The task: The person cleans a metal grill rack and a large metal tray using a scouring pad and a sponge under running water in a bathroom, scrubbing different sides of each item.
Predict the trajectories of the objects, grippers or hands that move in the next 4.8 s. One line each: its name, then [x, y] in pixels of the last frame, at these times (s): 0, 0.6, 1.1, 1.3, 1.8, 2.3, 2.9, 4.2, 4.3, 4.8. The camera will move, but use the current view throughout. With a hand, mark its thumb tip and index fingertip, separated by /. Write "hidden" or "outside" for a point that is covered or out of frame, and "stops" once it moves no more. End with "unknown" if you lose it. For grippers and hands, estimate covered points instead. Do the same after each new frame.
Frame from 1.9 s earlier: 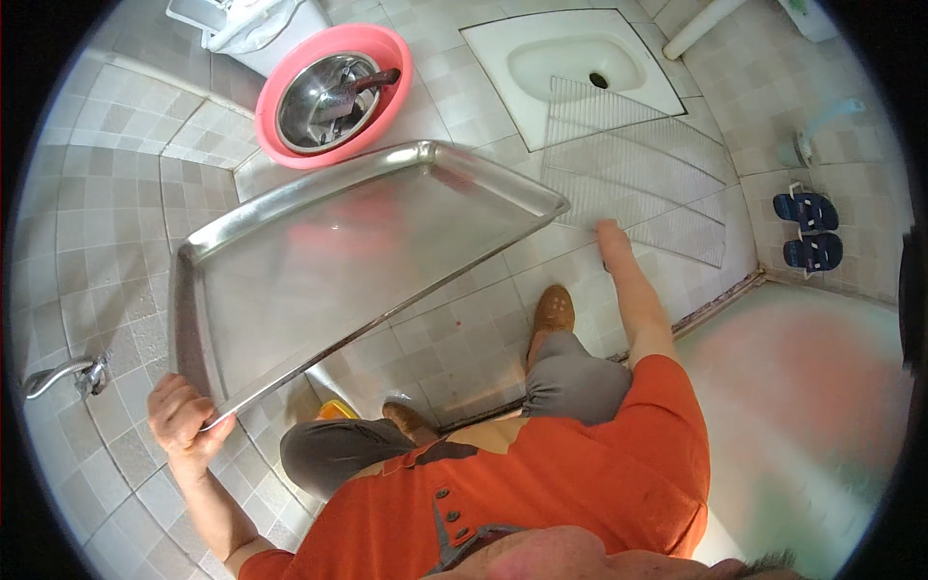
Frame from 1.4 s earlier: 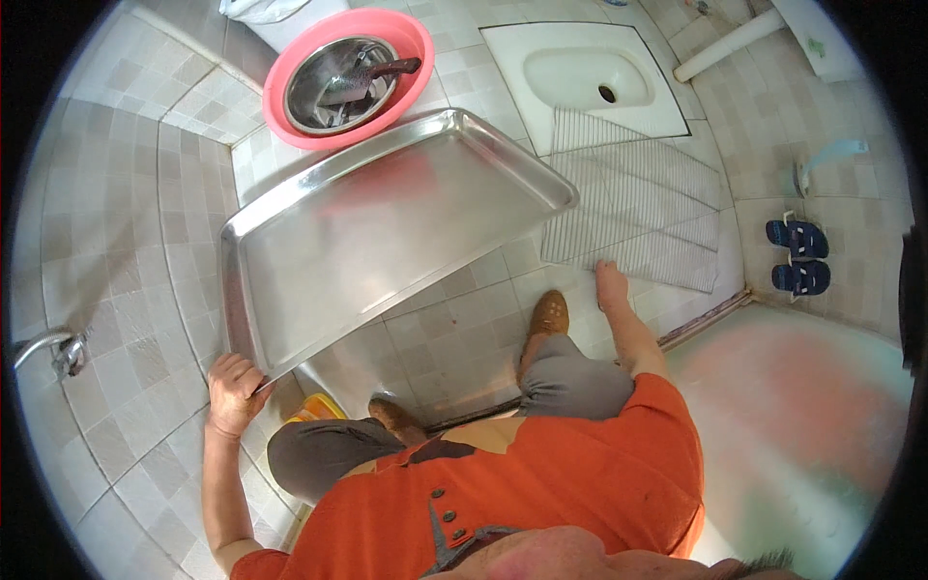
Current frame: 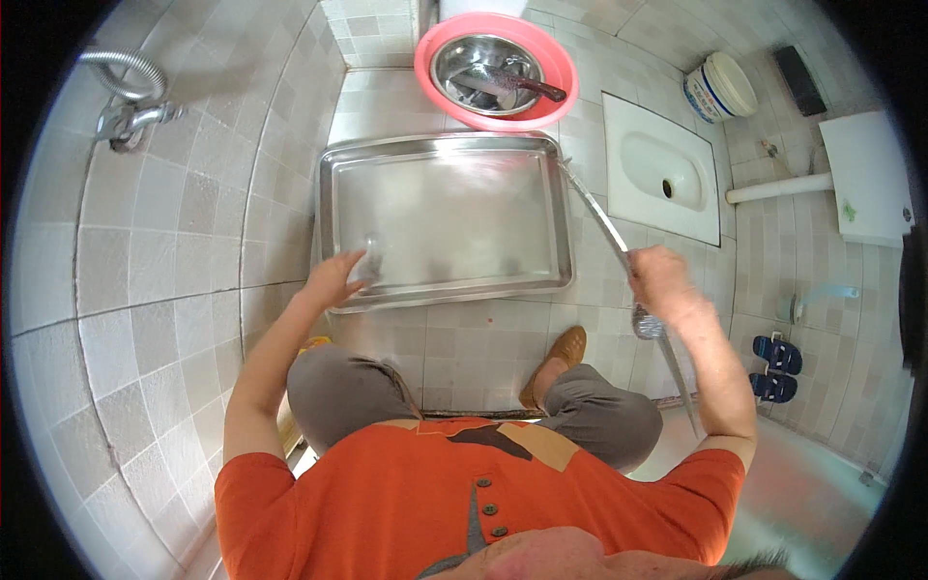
large rectangular metal tray: [444, 220] [425, 231] stops
wire grill rack: [626, 264] [447, 229] [431, 209] [427, 218] [426, 207] [436, 217] [447, 178] [429, 159] [434, 154] [428, 109]
yellow and silver scouring sponge: [647, 322] [541, 182] [450, 246] [443, 236] [473, 213] [491, 227] [496, 200] [450, 165] [453, 160] [450, 114]
left hand: [362, 284]/[362, 254] [324, 151]/[333, 163] [296, 155]/[305, 183] [291, 155]/[303, 183] [287, 143]/[300, 173] [294, 153]/[306, 179] [279, 136]/[297, 162] [170, 63]/[133, 86] [207, 108]/[181, 94] [277, 105]/[245, 121]
right hand: [643, 277]/[635, 269] [477, 151]/[476, 139] [441, 208]/[448, 203] [456, 196]/[463, 192] [493, 173]/[502, 176] [501, 189]/[515, 187] [508, 160]/[521, 162] [462, 120]/[473, 126] [462, 114]/[473, 119] [461, 67]/[470, 74]

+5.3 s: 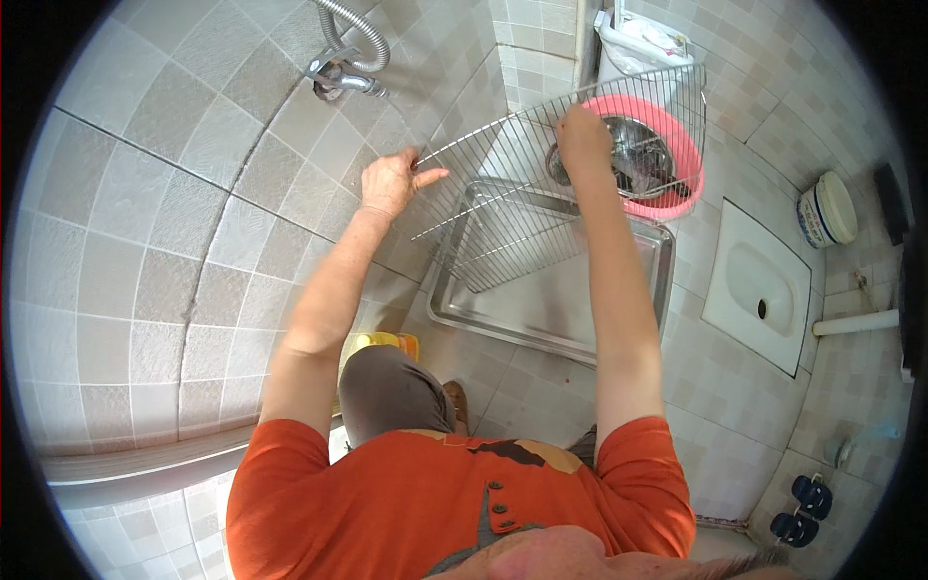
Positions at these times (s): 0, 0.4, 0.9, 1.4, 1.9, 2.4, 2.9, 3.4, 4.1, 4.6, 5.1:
wire grill rack: [544, 174] [527, 140] [513, 131] [461, 175] [422, 194] [431, 195] [437, 205] [431, 203] [441, 204] [459, 191] [466, 193]
yellow and silver scouring sponge: [558, 162] [552, 113] [540, 115] [466, 169] [440, 166] [461, 290] [519, 214] [403, 136] [468, 158] [519, 178] [528, 161]
left hand: [445, 172]/[409, 168] [416, 120]/[401, 144] [428, 163]/[394, 166] [394, 222]/[404, 212] [384, 203]/[396, 206] [391, 203]/[404, 207] [396, 179]/[409, 185] [385, 192]/[397, 199] [420, 179]/[429, 188] [438, 170]/[449, 175] [418, 189]/[427, 189]
right hand: [566, 121]/[569, 123] [550, 63]/[558, 66] [537, 68]/[547, 70] [451, 121]/[462, 120] [432, 162]/[446, 140] [468, 271]/[467, 269] [540, 202]/[533, 200] [404, 103]/[404, 106] [355, 66]/[338, 46] [497, 175]/[495, 155] [510, 156]/[524, 138]

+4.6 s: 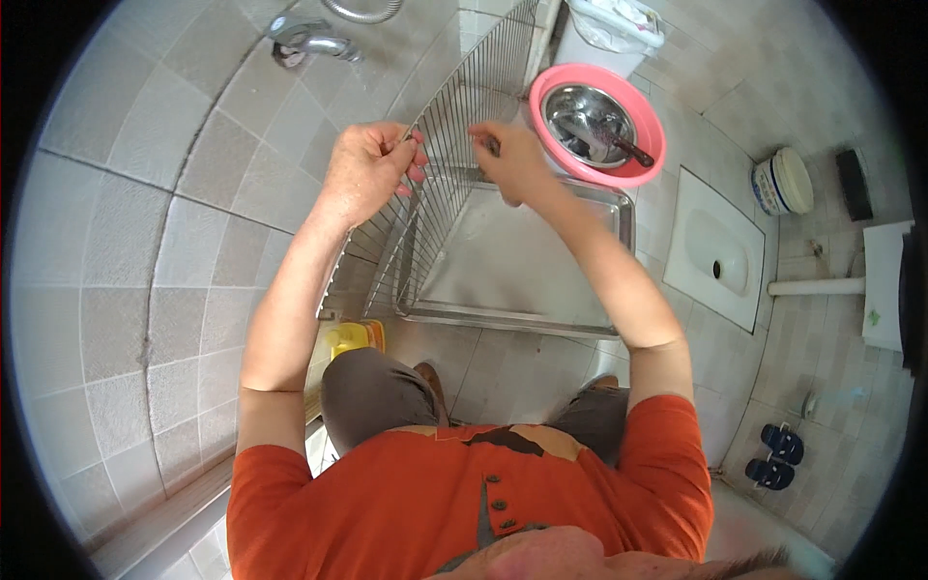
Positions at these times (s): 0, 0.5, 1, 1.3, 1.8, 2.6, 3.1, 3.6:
large rectangular metal tray: [515, 254] [515, 254] [515, 254] [515, 254] [515, 254] [520, 256] [520, 260] [526, 268]
wire grill rack: [438, 167] [446, 170] [555, 185] [648, 208] [730, 271] [769, 345] [768, 342] [778, 344]
yellow and silver scouring sponge: [496, 151] [503, 132] [675, 157] [721, 205] [851, 344] [846, 370] [848, 345] [836, 356]
left hand: [415, 144]/[425, 150] [412, 170]/[417, 169] [433, 240]/[448, 230] [519, 266]/[537, 260] [596, 244]/[605, 235] [409, 268]/[400, 258] [414, 267]/[402, 266] [435, 296]/[422, 301]
right hand: [472, 147]/[469, 126] [483, 127]/[498, 107] [685, 105]/[695, 96] [744, 172]/[757, 162] [855, 293]/[853, 282] [846, 367]/[849, 357] [847, 341]/[850, 335] [833, 356]/[834, 345]

